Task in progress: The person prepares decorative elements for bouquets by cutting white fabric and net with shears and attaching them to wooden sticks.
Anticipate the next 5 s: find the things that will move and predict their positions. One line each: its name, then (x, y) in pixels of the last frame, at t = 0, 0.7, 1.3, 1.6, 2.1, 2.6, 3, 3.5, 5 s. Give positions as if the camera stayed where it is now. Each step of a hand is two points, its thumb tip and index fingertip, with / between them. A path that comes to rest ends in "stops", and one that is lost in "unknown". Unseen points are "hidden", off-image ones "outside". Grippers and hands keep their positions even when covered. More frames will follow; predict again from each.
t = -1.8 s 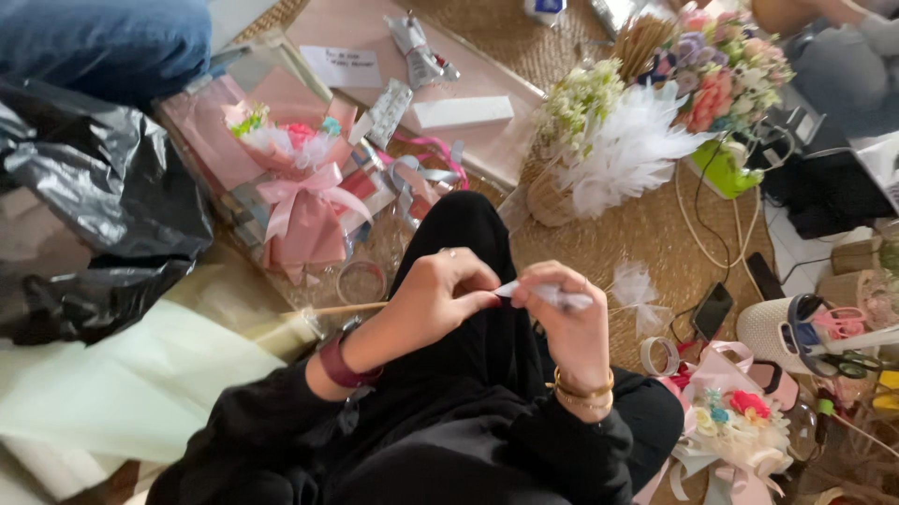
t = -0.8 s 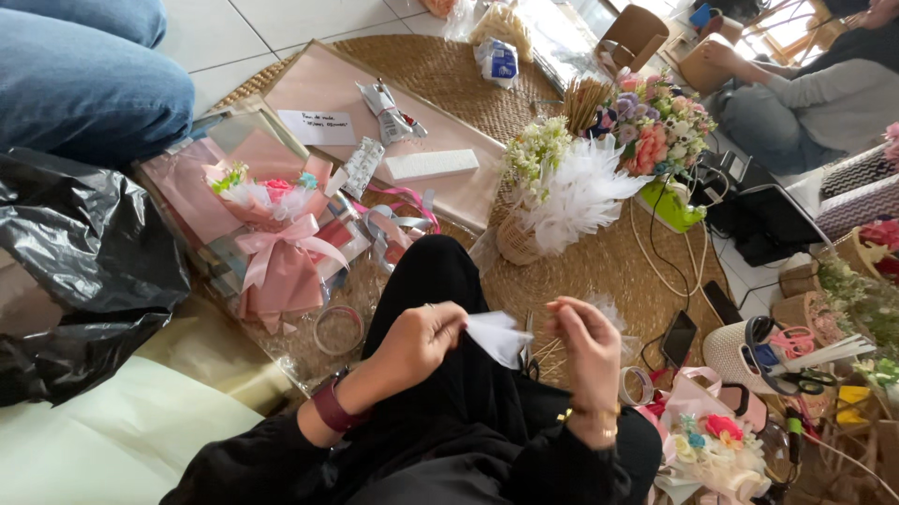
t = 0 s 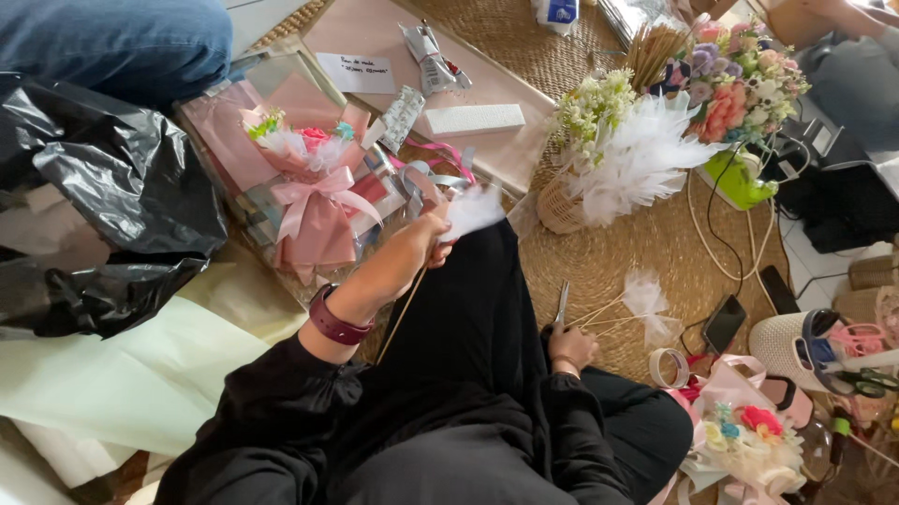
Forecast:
wooden stick with white tulle tuft: (457, 220) (466, 225) (491, 240) (559, 273) (563, 263) (575, 288) (619, 291) (862, 374) (546, 274)
black-handled shears: (558, 317) (567, 330) (556, 315) (564, 301) (627, 311) (647, 290) (707, 296) (716, 403) (549, 329)
left hand: (452, 230)/(457, 228) (475, 232)/(485, 227) (476, 254)/(485, 262) (549, 285)/(554, 294) (555, 271)/(560, 286) (567, 294)/(579, 293) (611, 301)/(608, 306) (829, 367)/(838, 368) (544, 286)/(516, 300)
right hand: (559, 329)/(565, 338) (550, 333)/(562, 336) (535, 362)/(537, 325) (543, 329)/(557, 289) (601, 333)/(610, 309) (593, 304)/(633, 286) (657, 302)/(685, 284) (800, 338)/(826, 344) (535, 373)/(521, 330)

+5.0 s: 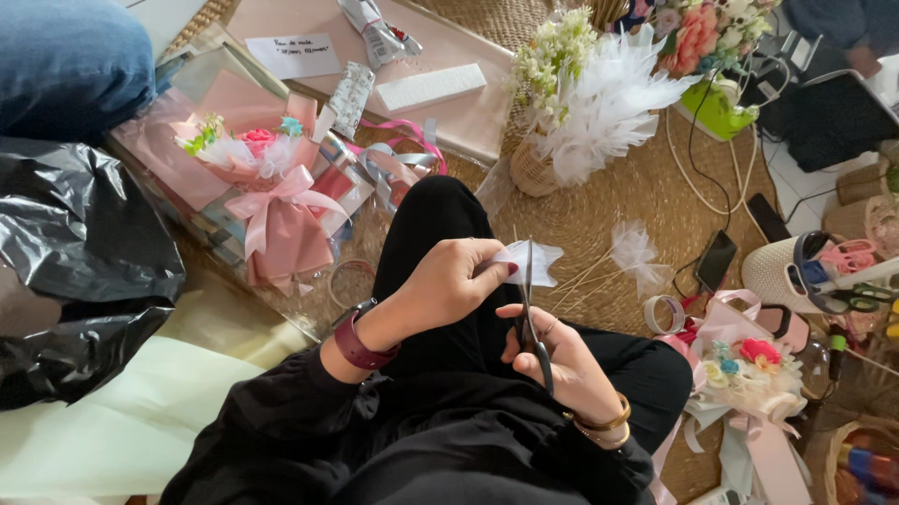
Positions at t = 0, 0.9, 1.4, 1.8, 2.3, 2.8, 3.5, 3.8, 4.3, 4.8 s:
wooden stick with white tulle tuft: (514, 261) (512, 264) (516, 264) (513, 260) (514, 266) (524, 262) (535, 277) stops
black-handled shears: (528, 314) (532, 326) (529, 323) (532, 325) (534, 327) (530, 328) (539, 329) stops
left hand: (514, 274)/(486, 294) (529, 278)/(492, 293) (526, 282)/(507, 296) (524, 280)/(503, 292) (530, 283)/(495, 284) (523, 268)/(521, 279) (537, 290)/(521, 303) (534, 291)/(522, 316) (538, 294)/(525, 323) (540, 293)/(525, 323)
right hand: (516, 367)/(499, 320) (515, 370)/(508, 331) (509, 368)/(505, 327) (505, 362)/(508, 335) (508, 363)/(509, 335) (504, 375)/(504, 325) (510, 379)/(514, 327) (510, 379)/(513, 327) (512, 377)/(510, 342) (508, 372)/(514, 343)

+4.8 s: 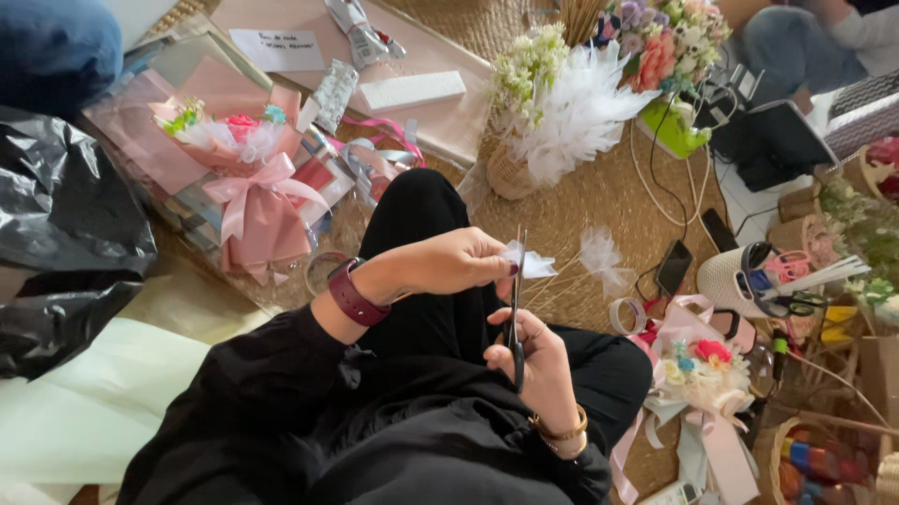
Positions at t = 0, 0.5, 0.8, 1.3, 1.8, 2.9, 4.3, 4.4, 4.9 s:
wooden stick with white tulle tuft: (515, 260) (517, 259) (521, 257) (523, 249) (523, 254) (526, 258) (524, 254) (521, 234) (463, 172)
black-handled shears: (514, 314) (513, 312) (515, 305) (515, 306) (515, 307) (519, 298) (533, 295) (552, 275) (537, 283)
small white tulle scrap: hidden hidden hidden hidden hidden hidden (503, 271) (529, 279) (529, 279)
left hand: (519, 274)/(505, 303) (517, 273)/(502, 295) (513, 273)/(497, 279) (520, 262)/(508, 277) (518, 264)/(514, 280) (527, 269)/(517, 283) (527, 254)/(532, 261) (528, 241)/(529, 246) (486, 194)/(481, 196)
right hand: (487, 352)/(493, 326) (482, 350)/(492, 325) (485, 344)/(491, 314) (486, 338)/(496, 313) (487, 338)/(495, 315) (491, 331)/(499, 315) (507, 317)/(516, 305) (523, 297)/(530, 289) (509, 294)/(528, 276)

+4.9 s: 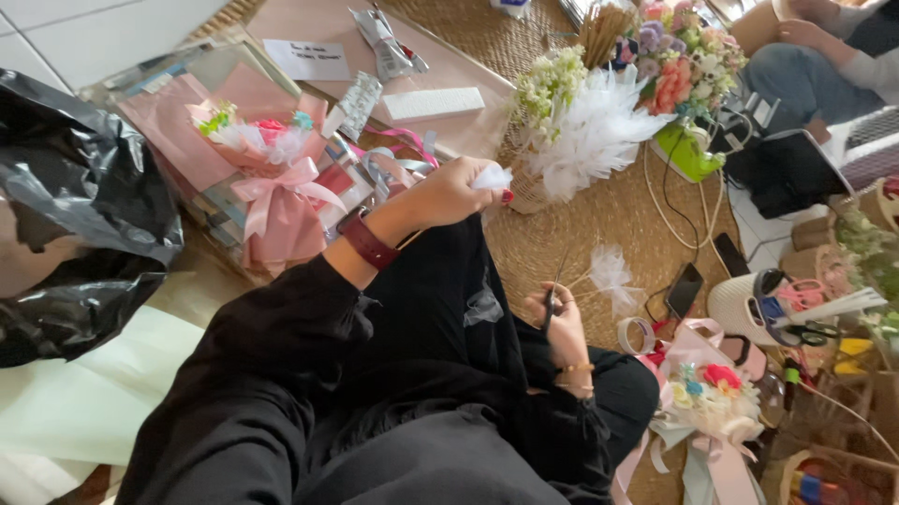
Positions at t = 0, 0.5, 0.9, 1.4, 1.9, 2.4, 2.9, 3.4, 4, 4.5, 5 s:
wooden stick with white tulle tuft: (486, 181) (439, 148) (407, 135) (381, 134) (358, 151) (359, 159) (373, 152) (362, 175) stops
black-handled shears: (551, 295) (459, 300) (546, 295) (549, 284) (564, 297) (560, 303) (569, 300) (552, 300) (537, 309) stops
wooden stick with white tulle tuft: (600, 269) (600, 269) (600, 269) (600, 269) (600, 269) (600, 269) (600, 269) (600, 269) (600, 269) (613, 289) (668, 239)
small white tulle scrap: (482, 306) (482, 306) (482, 306) (482, 306) (482, 306) (482, 306) (482, 306) hidden hidden hidden (623, 277)
left hand: (508, 203)/(502, 205) (454, 179)/(452, 159) (425, 170)/(423, 153) (382, 167)/(377, 131) (332, 163)/(347, 119) (348, 175)/(358, 138) (367, 169)/(359, 112) (468, 304)/(472, 260) (479, 367)/(470, 347) (478, 366)/(468, 350) (483, 359)/(476, 350)
right hand: (522, 304)/(541, 287) (472, 310)/(496, 289) (556, 285)/(571, 273) (543, 284)/(573, 273) (544, 310)/(560, 309) (554, 312)/(566, 314) (549, 313)/(558, 312) (524, 300)/(529, 302) (543, 296)/(562, 290) (569, 294)/(573, 313) (624, 285)/(615, 279)

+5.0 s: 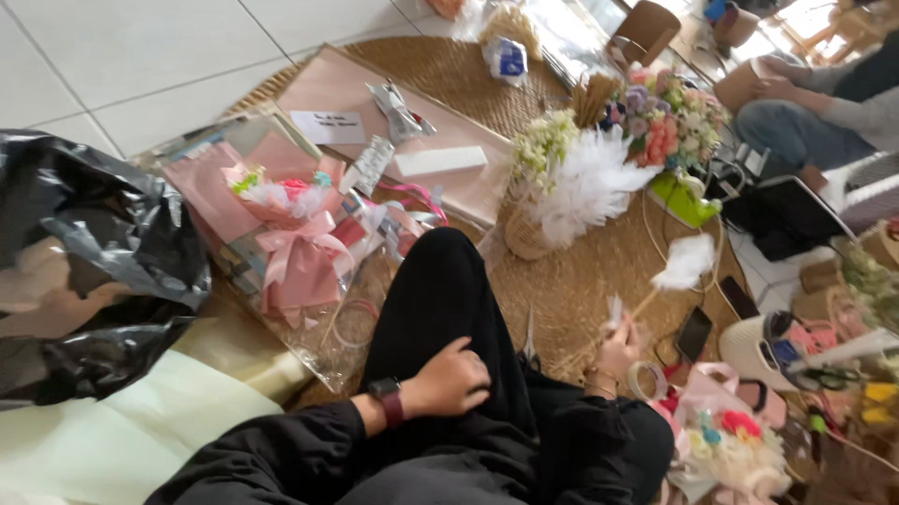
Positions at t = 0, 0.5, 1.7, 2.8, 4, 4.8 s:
wooden stick with white tulle tuft: (664, 281) (602, 198) (503, 231) (518, 274) (477, 261) (473, 260)
small white tulle scrap: (614, 313) (553, 311) hidden hidden (587, 366) (587, 366)
left hand: (489, 401)/(482, 391) (538, 323)/(555, 305) (508, 293)/(515, 286) (510, 312)/(503, 307) (512, 284)/(502, 296) (499, 285)/(501, 314)
right hand: (627, 326)/(619, 321) (566, 322)/(558, 317) (523, 343)/(521, 338) (519, 300)/(520, 289) (503, 363)/(488, 354) (491, 374)/(478, 372)

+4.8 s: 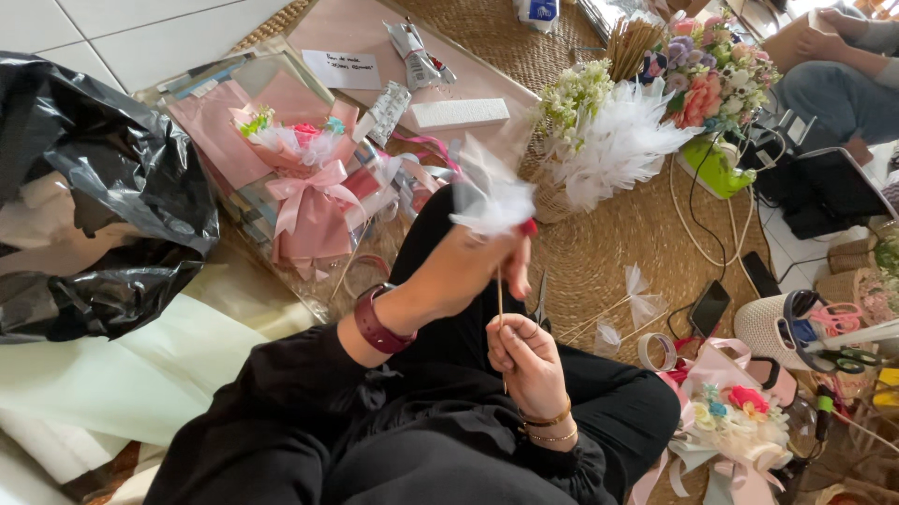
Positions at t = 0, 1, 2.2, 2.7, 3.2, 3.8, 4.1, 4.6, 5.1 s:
black-handled shears: (541, 309) (541, 309) (538, 307) (563, 249) (607, 240) (599, 242) (589, 254) (515, 300) (518, 305)
wooden stick with white tulle tuft: (494, 217) (464, 188) (469, 223) (519, 260) (514, 251) (509, 263) (492, 240) (502, 258) (506, 263)
left hand: (523, 244)/(523, 276) (489, 197)/(499, 229) (457, 232)/(478, 196) (505, 264)/(518, 254) (498, 265)/(511, 247) (500, 274)/(506, 278) (482, 256)/(484, 267) (495, 260)/(485, 284) (504, 268)/(500, 295)
right hand: (505, 337)/(491, 335) (484, 326)/(468, 325) (526, 333)/(534, 324) (510, 281)/(544, 250) (547, 258)/(583, 237) (526, 267)/(568, 246) (540, 299)/(564, 256) (491, 359)/(491, 302) (493, 361)/(497, 325)

